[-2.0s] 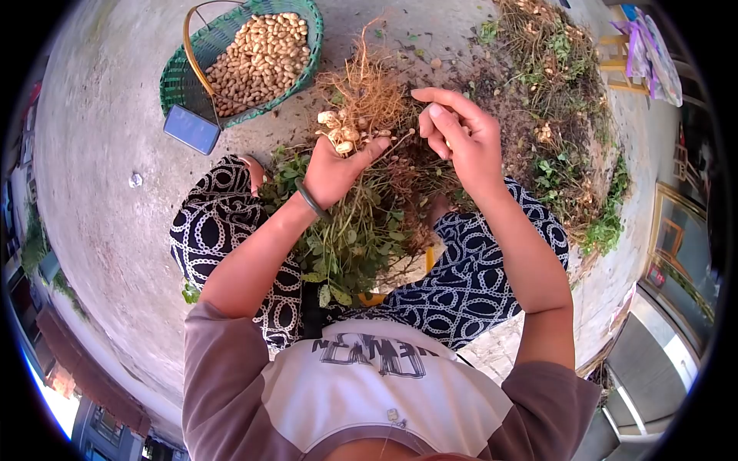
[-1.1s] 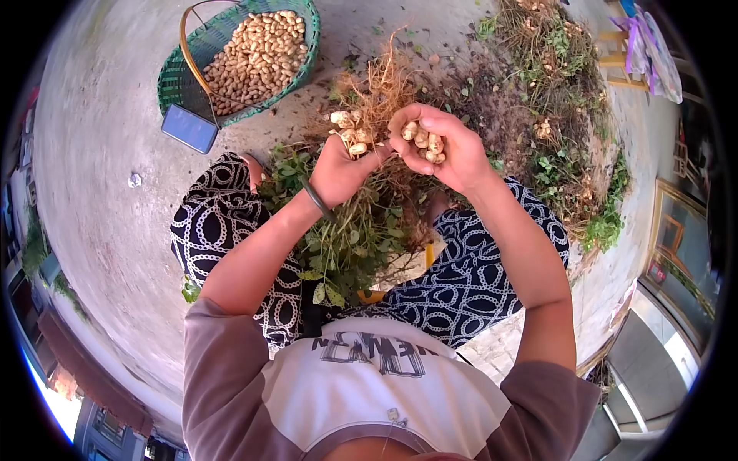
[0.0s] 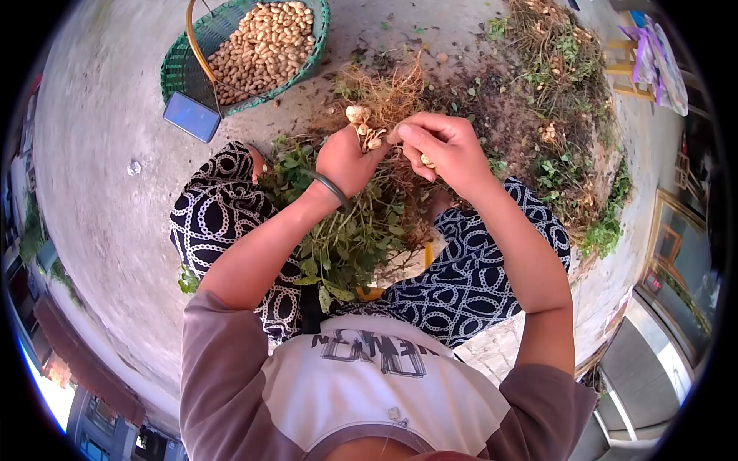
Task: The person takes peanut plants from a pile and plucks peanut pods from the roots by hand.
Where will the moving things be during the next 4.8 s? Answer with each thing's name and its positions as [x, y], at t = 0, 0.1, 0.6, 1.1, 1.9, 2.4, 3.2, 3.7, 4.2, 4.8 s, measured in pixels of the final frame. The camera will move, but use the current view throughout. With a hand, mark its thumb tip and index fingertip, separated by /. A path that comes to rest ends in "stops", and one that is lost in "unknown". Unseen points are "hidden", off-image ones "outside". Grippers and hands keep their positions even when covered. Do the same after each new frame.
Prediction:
leafy peanut plant with fibrous roots: [355, 173] [355, 174] [357, 177] [351, 183] [338, 176] [324, 161] [322, 163] [328, 165] [329, 172] [323, 169]
handful of peanut pods: [428, 159] [414, 151] [447, 145] [396, 148] [314, 12] hidden hidden hidden hidden hidden
left hand: [384, 146]/[368, 144] [381, 150]/[360, 148] [383, 160]/[366, 141] [374, 162]/[370, 145] [369, 162]/[354, 145] [339, 131]/[316, 129] [345, 135]/[321, 127] [349, 146]/[329, 132] [355, 147]/[337, 130] [341, 141]/[338, 131]
right hand: [400, 141]/[397, 136] [384, 151]/[397, 136] [426, 116]/[410, 125] [388, 146]/[383, 130] outside/[288, 2] [404, 102]/[402, 109] [392, 131]/[395, 126] [435, 94]/[430, 95] [361, 134]/[362, 131] [357, 128]/[364, 111]

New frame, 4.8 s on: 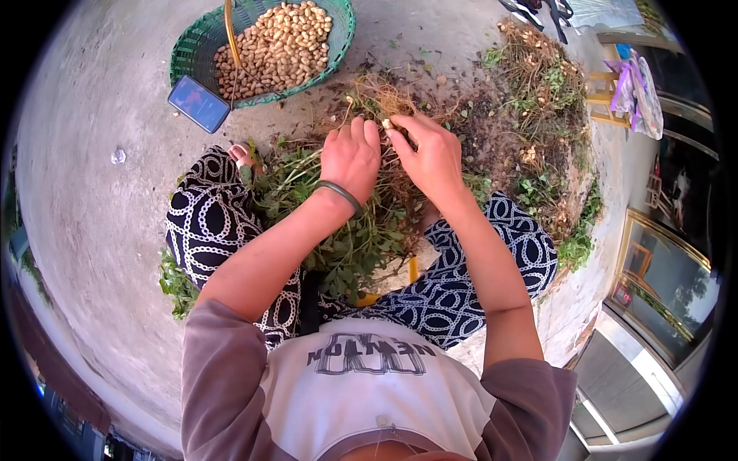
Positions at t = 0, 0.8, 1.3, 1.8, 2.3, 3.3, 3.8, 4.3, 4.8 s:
peanut plant with long taproot and dry stems: [542, 183] [542, 183] [542, 183] [542, 183] [536, 186] [378, 173] [383, 181] stops
left hand: [366, 147]/[366, 137] [406, 254]/[413, 203] [391, 186]/[375, 173] [400, 192]/[403, 167] [396, 192]/[397, 169] [410, 144]/[410, 131] [416, 166]/[418, 146] [411, 159]/[412, 146] [416, 159]/[415, 139]
right hand: [390, 136]/[398, 121] [364, 33]/[362, 22] [359, 247]/[360, 218] [512, 136]/[516, 140] [524, 169]/[531, 166] [399, 204]/[396, 179] [414, 184]/[423, 160] [419, 196]/[416, 147] [418, 151]/[430, 138]

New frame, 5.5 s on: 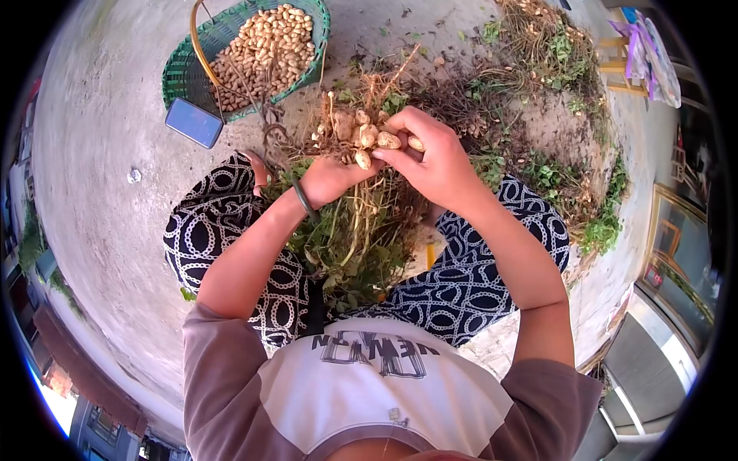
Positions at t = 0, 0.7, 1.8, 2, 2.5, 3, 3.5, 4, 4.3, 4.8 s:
handful of peanut pods: [415, 143] [401, 165] [416, 152] [414, 145] [401, 152] [443, 154] [437, 149] [432, 146] [428, 146] [421, 145]
left hand: [379, 163]/[379, 145] [376, 159]/[374, 142] [383, 173]/[385, 150] [380, 161]/[383, 149] [374, 158]/[373, 142] [387, 165]/[384, 150] [396, 192]/[393, 166] [375, 144]/[377, 128] [379, 144]/[383, 131] [359, 146]/[368, 136]
right hand: [380, 150]/[392, 134] [400, 158]/[396, 176] [386, 157]/[393, 142] [390, 146]/[393, 134] [369, 158]/[387, 157] [432, 133]/[414, 154] [389, 160]/[386, 148] [399, 144]/[408, 136] [391, 159]/[402, 145] [388, 139]/[393, 140]

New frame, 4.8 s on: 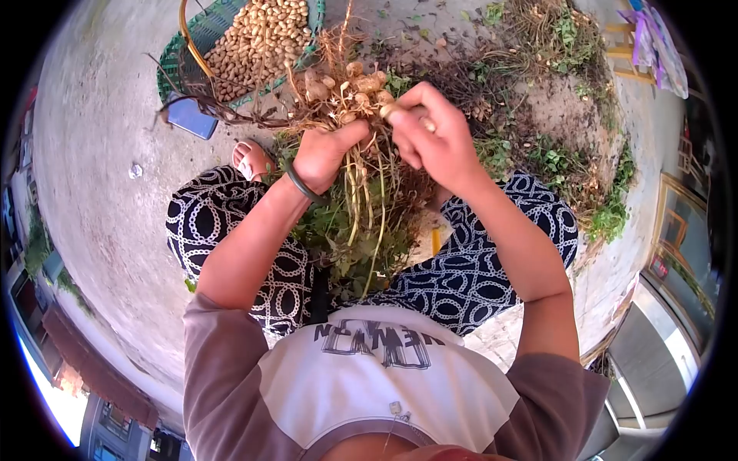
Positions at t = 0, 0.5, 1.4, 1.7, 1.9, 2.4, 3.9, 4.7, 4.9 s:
peanut plant with long taproot and dry stems: [353, 159] [358, 156] [350, 154] [354, 157] [349, 156] [352, 160] [351, 162] [364, 172] [366, 176]
handful of peanut pods: [426, 123] [422, 119] [430, 101] [433, 95] [455, 95] [442, 111] hidden hidden hidden
left hand: [362, 127]/[371, 116] [376, 133]/[388, 119] [370, 140]/[386, 135] [376, 145]/[386, 143] [370, 144]/[380, 146] [375, 148]/[381, 149] [367, 154]/[403, 141] [357, 188]/[420, 147] [352, 192]/[407, 169]
right hand: [391, 117]/[396, 118] [388, 127]/[402, 125] [411, 98]/[399, 103] [416, 88]/[409, 93] [455, 68]/[440, 69] [407, 112]/[397, 101] [469, 58]/[441, 71] [406, 129]/[383, 120] [405, 114]/[399, 141]

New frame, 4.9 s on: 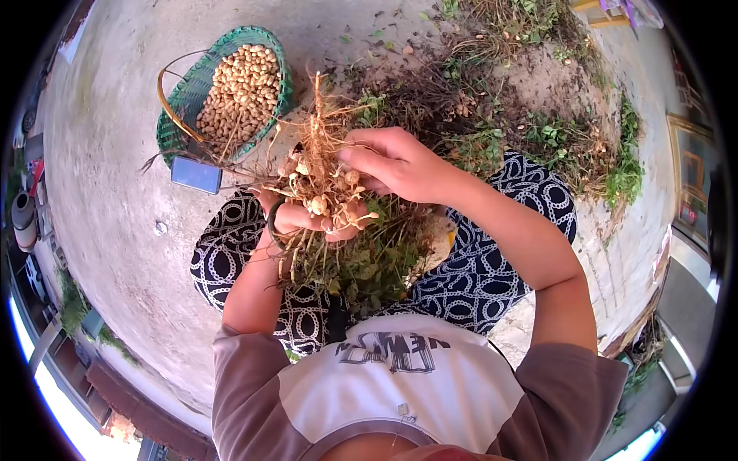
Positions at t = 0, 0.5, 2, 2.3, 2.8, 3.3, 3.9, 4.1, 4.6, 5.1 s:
peanut plant with long taproot and dry stems: [325, 212] [316, 209] [324, 195] [321, 195] [335, 195] [336, 193] [329, 192] [326, 193] stops
handful of peanut pods: hidden hidden [370, 157] [367, 150] [364, 147] [363, 152] [360, 147] [341, 153] [358, 145] [352, 157]
left hand: [315, 229]/[364, 195] [321, 221]/[338, 206] [342, 179]/[347, 176] [341, 174]/[351, 178] [345, 178]/[349, 160] [349, 173]/[350, 157] [345, 174]/[343, 152] [339, 169]/[339, 152] [339, 163]/[326, 141] [340, 166]/[323, 147]
right hand: [339, 152]/[348, 174] [346, 157]/[338, 153] [340, 170]/[327, 146] [337, 152]/[329, 149] [335, 151]/[324, 133] [338, 155]/[331, 136] [333, 158]/[335, 148] [336, 155]/[329, 156] [324, 152]/[319, 139] [324, 172]/[326, 160]

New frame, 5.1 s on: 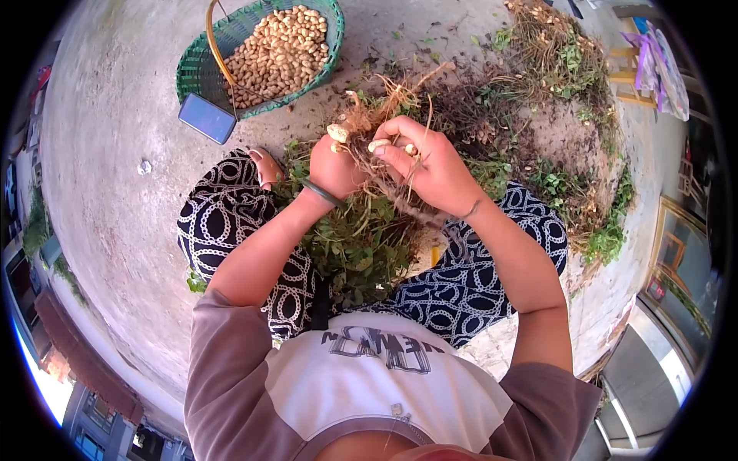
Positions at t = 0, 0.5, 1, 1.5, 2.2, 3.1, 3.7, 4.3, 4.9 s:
peanut plant with long taproot and dry stems: [355, 179] [353, 177] [357, 179] [335, 188] [363, 212] [359, 213] [355, 211] [349, 197] [346, 185]
handful of peanut pods: [409, 149] [395, 144] [430, 138] hidden hidden hidden hidden hidden hidden
handful of peanut pods: hidden hidden hidden hidden hidden hidden [407, 168] [392, 143] [464, 115]
left hand: [381, 154]/[370, 130] [380, 145]/[369, 118] [382, 152]/[374, 123] [367, 165]/[354, 139] [400, 211]/[401, 184] [385, 197]/[384, 186] [365, 205]/[367, 195] [364, 185]/[357, 161] [364, 170]/[349, 147]
right hand: [378, 154]/[381, 144] [387, 139]/[381, 137] [420, 111]/[412, 105] [322, 6]/[319, 3] [395, 181]/[391, 169] [396, 212]/[394, 196] [380, 181]/[395, 185] [397, 136]/[383, 142] [457, 84]/[442, 89]

